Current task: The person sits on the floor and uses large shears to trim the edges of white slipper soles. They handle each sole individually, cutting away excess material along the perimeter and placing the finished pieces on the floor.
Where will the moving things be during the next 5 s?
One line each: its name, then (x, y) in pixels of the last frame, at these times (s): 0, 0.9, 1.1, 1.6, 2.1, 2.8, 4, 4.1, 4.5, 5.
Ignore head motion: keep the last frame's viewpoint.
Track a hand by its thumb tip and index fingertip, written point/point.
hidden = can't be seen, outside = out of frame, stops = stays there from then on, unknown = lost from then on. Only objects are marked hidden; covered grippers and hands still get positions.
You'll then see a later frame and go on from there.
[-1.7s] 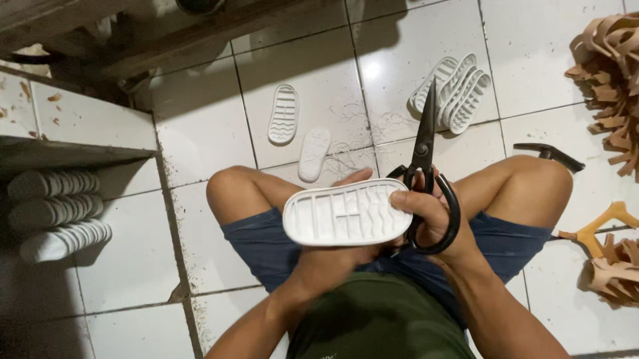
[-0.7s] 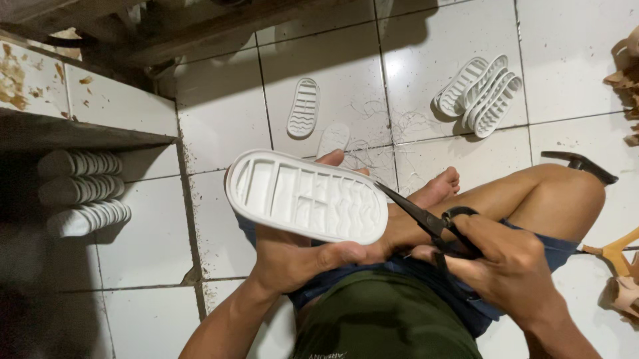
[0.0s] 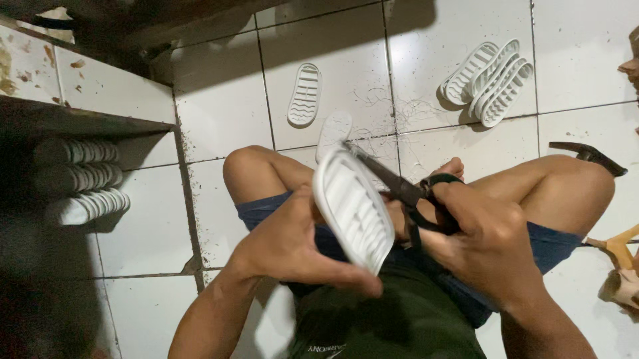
large black shears: (411, 194) (427, 214) (422, 203) (435, 204) (448, 186) (433, 211) (403, 209) (403, 209) (425, 209) (481, 158)
white slipper sole: (353, 210) (359, 190) (384, 219) (361, 269) (343, 239) (275, 213) (343, 211) (344, 214) (338, 199) (452, 122)
left hand: (367, 300)/(388, 213) (312, 180)/(322, 118) (345, 200)/(345, 141) (334, 195)/(367, 197) (378, 223)/(396, 207) (342, 213)/(299, 134) (361, 263)/(378, 216) (356, 267)/(374, 221) (362, 226)/(377, 194) (345, 157)/(347, 135)
right hand: (425, 218)/(438, 198) (418, 251)/(442, 216) (431, 229)/(443, 206) (447, 222)/(466, 204) (420, 224)/(412, 214) (416, 248)/(438, 201) (413, 233)/(422, 208) (417, 235)/(426, 208) (413, 225)/(422, 214) (460, 157)/(449, 158)

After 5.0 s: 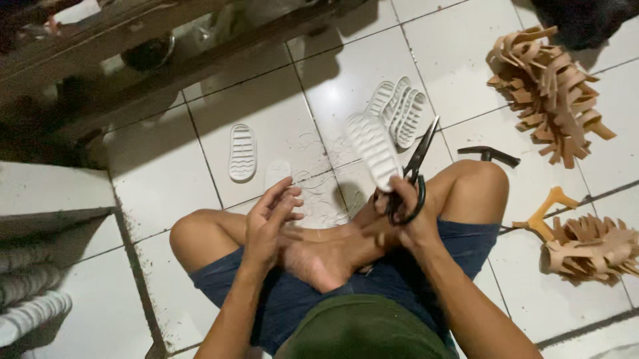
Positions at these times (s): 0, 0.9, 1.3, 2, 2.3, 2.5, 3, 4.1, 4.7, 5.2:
large black shears: (411, 175) (362, 202) (373, 190) (362, 215) (359, 212) (363, 211) (369, 211) (376, 184) (378, 233) (376, 235)
white slipper sole: (374, 151) (424, 115) stops
white slipper sole: (277, 175) (314, 184) (324, 199) (306, 232) (310, 250) (309, 259) (281, 289) (292, 246) (227, 275) (218, 229)
left hand: (292, 200)/(291, 180) (302, 167)/(290, 147) (303, 188)/(296, 148) (283, 211)/(278, 169) (286, 217)/(290, 179) (283, 219)/(298, 185) (274, 211)/(317, 217) (348, 263)/(323, 200) (320, 257)/(264, 196) (301, 265)/(248, 187)
right hand: (394, 178)/(386, 180) (352, 206)/(348, 215) (364, 209)/(361, 213) (369, 237)/(373, 218) (371, 227)/(378, 214) (371, 224)/(386, 219) (371, 231)/(397, 217) (365, 216)/(356, 222) (377, 267)/(395, 242) (375, 268)/(394, 234)

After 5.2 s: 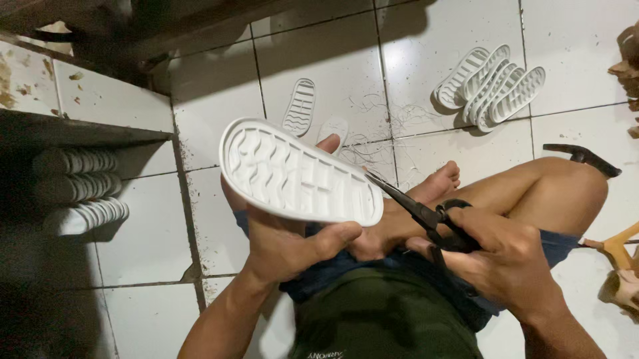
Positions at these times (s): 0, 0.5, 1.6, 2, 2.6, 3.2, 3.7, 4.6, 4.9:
large black shears: (427, 216) (425, 213) (440, 187) (421, 213) (425, 208) (430, 209) (426, 209) (428, 222) (431, 222)
white slipper sole: (301, 174) (324, 172) (383, 211) (363, 205) (377, 230) (352, 260) (335, 257) (284, 197) (309, 228)
left hand: (350, 229)/(310, 138) (357, 237)/(336, 145) (345, 243)/(359, 148) (321, 192)/(330, 131) (346, 221)/(350, 166) (335, 209)/(367, 189) (337, 187)/(363, 226) (339, 225)/(316, 139) (364, 238)/(336, 157)
right hand: (419, 249)/(448, 220) (421, 246)/(447, 219) (425, 228)/(404, 228) (424, 247)/(439, 209) (436, 233)/(452, 216) (439, 231)/(461, 212) (441, 235)/(458, 208) (417, 260)/(429, 224) (419, 261)/(450, 234)

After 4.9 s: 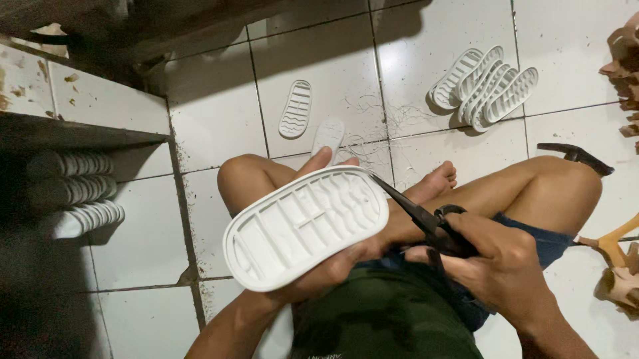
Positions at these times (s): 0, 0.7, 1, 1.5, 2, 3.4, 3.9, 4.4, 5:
large black shears: (427, 221) (431, 221) (405, 217) (420, 209) (424, 187) (422, 204) (409, 201) (411, 191) (419, 194)
white slipper sole: (306, 227) (326, 208) (348, 231) (325, 188) (371, 183) (522, 99) stops
white slipper sole: (327, 138) (327, 138) (327, 138) (327, 138) (327, 138) (344, 155) (367, 177) (355, 200) (338, 221)
left hand: (361, 237)/(332, 157) (355, 265)/(357, 191) (358, 294)/(368, 207) (322, 167)/(351, 165) (343, 179)/(361, 172) (303, 133)/(319, 102) (332, 172)/(337, 126) (337, 185)/(350, 146) (329, 174)/(370, 202)
right hand: (416, 261)/(447, 233) (429, 250)/(465, 229) (416, 242)/(430, 211) (408, 230)/(405, 223) (399, 209)/(394, 205) (414, 225)/(422, 208) (411, 224)/(421, 205) (413, 211)/(433, 201) (421, 219)/(450, 204)

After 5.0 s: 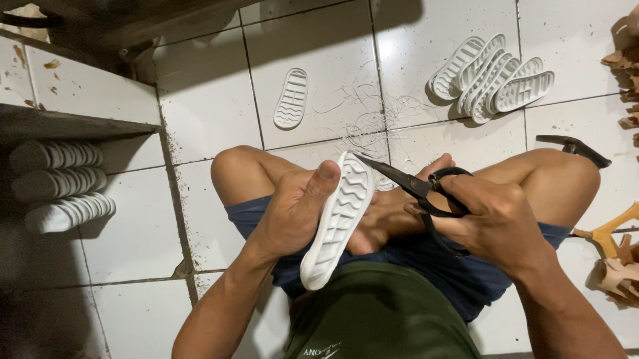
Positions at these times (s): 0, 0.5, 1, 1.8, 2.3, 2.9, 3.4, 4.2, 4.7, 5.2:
large black shears: (417, 187) (421, 194) (413, 200) (434, 172) (420, 204) (419, 208) (416, 209) (433, 175) (409, 213) (404, 200)
white slipper sole: (337, 220) (319, 230) (356, 204) (343, 230) (293, 181) (295, 196) (332, 188) (364, 199) (349, 193) (366, 217)
left hand: (326, 167)/(368, 196) (334, 158)/(379, 197) (327, 159)/(375, 168) (359, 203)/(381, 188) (345, 213)/(333, 148) (355, 237)/(329, 159) (362, 250)/(356, 176) (331, 205)/(330, 127) (313, 193)/(311, 130) (341, 211)/(332, 151)
right hand: (419, 213)/(449, 197) (429, 218)/(450, 194) (411, 225)/(432, 196) (407, 212)/(405, 210) (410, 238)/(419, 207) (427, 231)/(442, 213) (426, 234)/(445, 219) (419, 218)/(413, 221) (408, 244)/(425, 222) (415, 220)/(429, 206)

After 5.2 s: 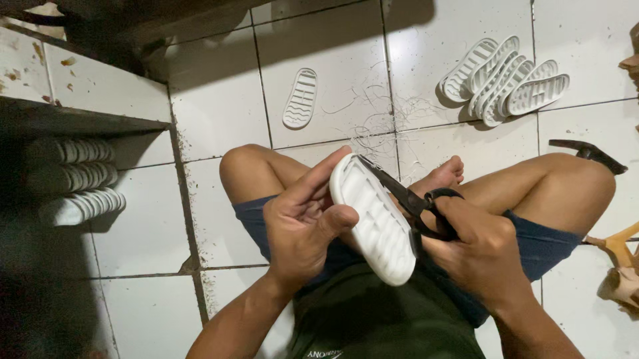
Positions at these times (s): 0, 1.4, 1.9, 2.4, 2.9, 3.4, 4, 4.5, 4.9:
large black shears: (412, 202) (431, 206) (425, 211) (424, 221) (421, 219) (426, 207) (413, 197) (469, 177) (421, 194)
white slipper sole: (373, 218) (290, 190) (308, 253) (312, 247) (322, 196) (336, 187) (373, 186) (546, 97) (546, 97)
white slipper sole: (300, 98) (300, 98) (300, 98) (300, 98) (300, 98) (300, 98) (300, 98) (300, 98) (339, 116)
left hand: (348, 212)/(340, 152) (347, 202)/(322, 138) (367, 249)/(336, 155) (331, 182)/(343, 166) (356, 251)/(339, 166) (361, 217)/(370, 179) (348, 156)/(362, 156) (321, 99)/(295, 69) (343, 96)/(339, 87)
right hand: (422, 222)/(437, 209) (417, 241)/(422, 214) (418, 252)/(437, 220) (414, 257)/(441, 236) (417, 249)/(446, 220) (414, 230)/(420, 215) (394, 220)/(390, 217) (457, 174)/(442, 181) (408, 201)/(401, 205)

